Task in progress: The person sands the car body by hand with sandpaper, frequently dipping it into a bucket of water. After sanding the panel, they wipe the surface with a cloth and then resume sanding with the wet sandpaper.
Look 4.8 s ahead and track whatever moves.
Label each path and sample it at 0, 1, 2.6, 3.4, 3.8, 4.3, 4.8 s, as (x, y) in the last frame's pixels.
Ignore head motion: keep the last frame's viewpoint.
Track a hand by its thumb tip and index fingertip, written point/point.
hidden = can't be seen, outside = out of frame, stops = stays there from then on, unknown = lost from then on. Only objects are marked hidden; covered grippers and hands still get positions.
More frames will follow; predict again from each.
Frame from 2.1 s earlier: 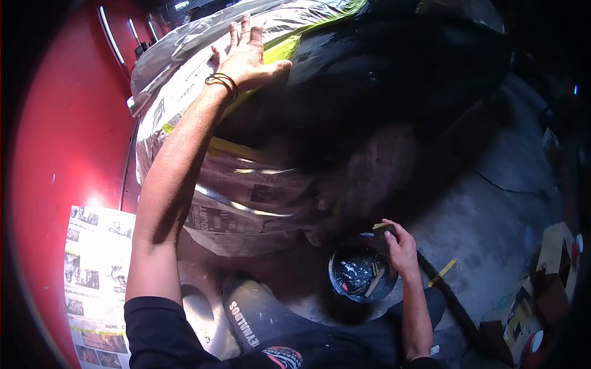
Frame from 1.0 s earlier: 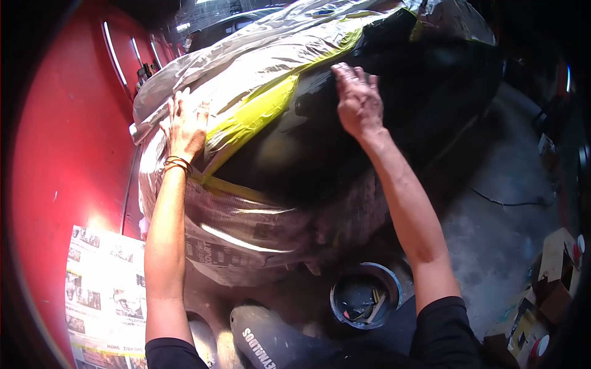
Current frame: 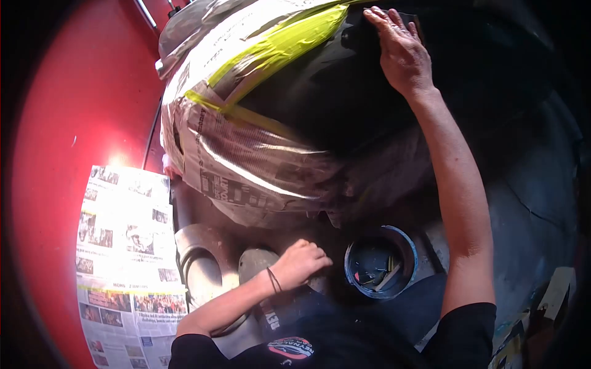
sanding block wrapped in dark sandpaper: (404, 28) hidden hidden (419, 31) (403, 28) (445, 9) (430, 22)
left hand: (316, 272)/(328, 263) (311, 356)/(328, 340) (284, 310)/(290, 305) (184, 67)/(195, 58) (227, 29)/(219, 18) (222, 34)/(213, 32) (235, 49)/(226, 36)
right hand: (384, 31)/(370, 14) (370, 39)/(366, 20) (380, 42)/(374, 24) (399, 28)/(388, 11) (380, 30)/(366, 10) (428, 2)/outside (408, 18)/outside

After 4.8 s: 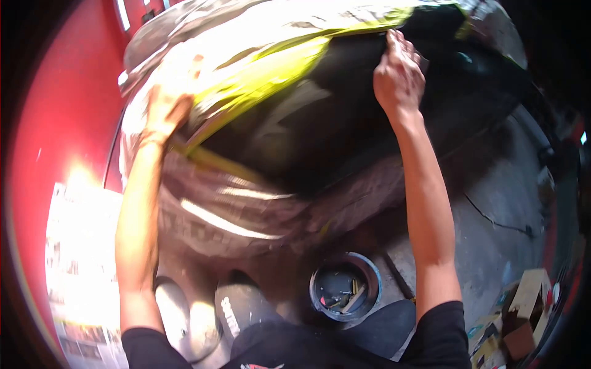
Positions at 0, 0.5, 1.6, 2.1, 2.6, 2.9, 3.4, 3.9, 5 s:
sanding block wrapped in dark sandpaper: (413, 61) (362, 99) (284, 164) (347, 169) (399, 150) (367, 138) (365, 131) (345, 113) (280, 153)
left hand: (201, 77)/(192, 60) (202, 87)/(191, 61) (190, 67)/(187, 53) (190, 50)/(181, 44) (187, 51)/(180, 48) (187, 53)/(180, 48) (191, 57)/(181, 48) (194, 57)/(181, 49) (199, 83)/(189, 59)
right hand: (390, 55)/(393, 32) (342, 103)/(330, 77) (268, 186)/(249, 170) (333, 185)/(323, 167) (386, 161)/(394, 139) (348, 158)/(338, 137) (350, 154)/(334, 140) (331, 132)/(314, 122) (276, 175)/(250, 164)

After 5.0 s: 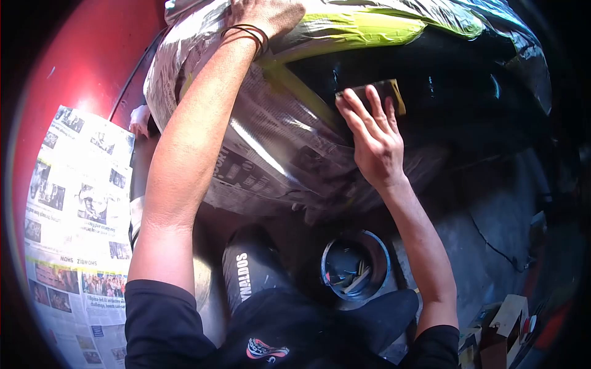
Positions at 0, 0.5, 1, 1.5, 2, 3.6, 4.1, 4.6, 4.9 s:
sanding block wrapped in dark sandpaper: (371, 100) (364, 97) (367, 107) (392, 156) (420, 138) (402, 94) hidden hidden hidden
left hand: (292, 11)/outside (293, 7)/outside (269, 9)/(266, 4) outside outside outside unknown
right hand: (356, 120)/(337, 99) (359, 124)/(338, 110) (357, 136)/(339, 119) (377, 159)/(372, 144) (411, 147)/(406, 131) (384, 106)/(376, 90) unknown

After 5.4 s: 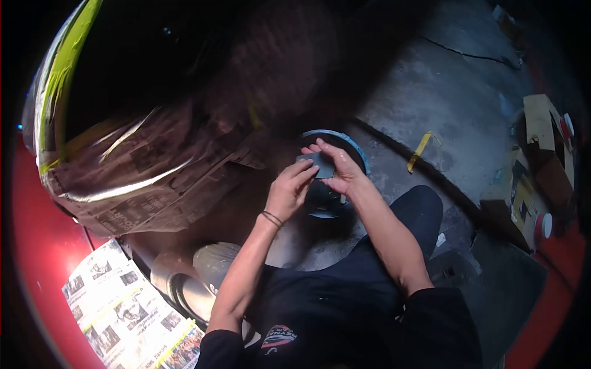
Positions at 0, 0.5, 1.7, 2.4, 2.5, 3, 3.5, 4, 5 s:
small grey sandpaper sheet: (318, 165) outside outside outside outside outside hidden hidden outside
right hand: (326, 134)/(312, 144) (165, 25)/outside outside outside outside outside outside outside outside

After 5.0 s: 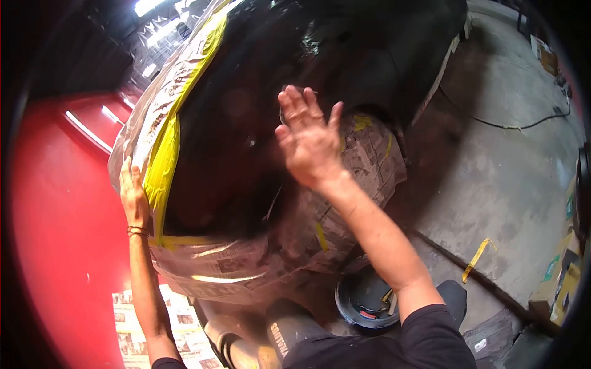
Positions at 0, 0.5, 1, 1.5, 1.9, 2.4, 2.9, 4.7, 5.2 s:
small grey sandpaper sheet: (294, 106) hidden hidden hidden (275, 109) (306, 269) (359, 340) hidden hidden
left hand: (133, 167)/(127, 157) (130, 169)/(124, 160) (123, 175)/(119, 160) (123, 175)/(117, 161) (127, 175)/(116, 166) (173, 210)/(157, 196) (219, 204)/(203, 181) (153, 198)/(145, 180) unknown
right hand: (285, 112)/(290, 80) (253, 154)/(242, 126) (277, 127)/(270, 99) (291, 113)/(304, 85) (270, 123)/(276, 93) (301, 279)/(309, 252) (353, 350)/(365, 325) (376, 283)/(381, 289) unknown

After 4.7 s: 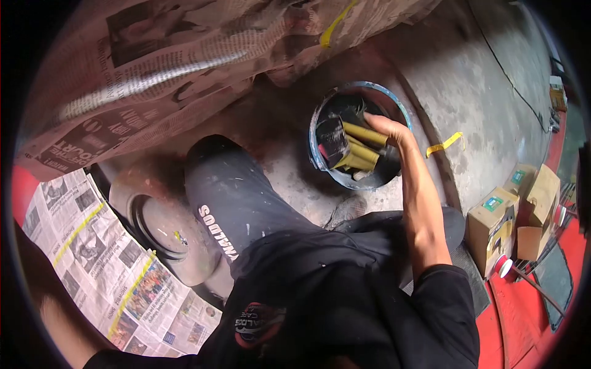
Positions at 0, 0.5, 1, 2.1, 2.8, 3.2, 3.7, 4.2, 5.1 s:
sanding block wrapped in dark sandpaper: hidden hidden hidden (397, 169) (553, 273) hidden hidden hidden (542, 173)

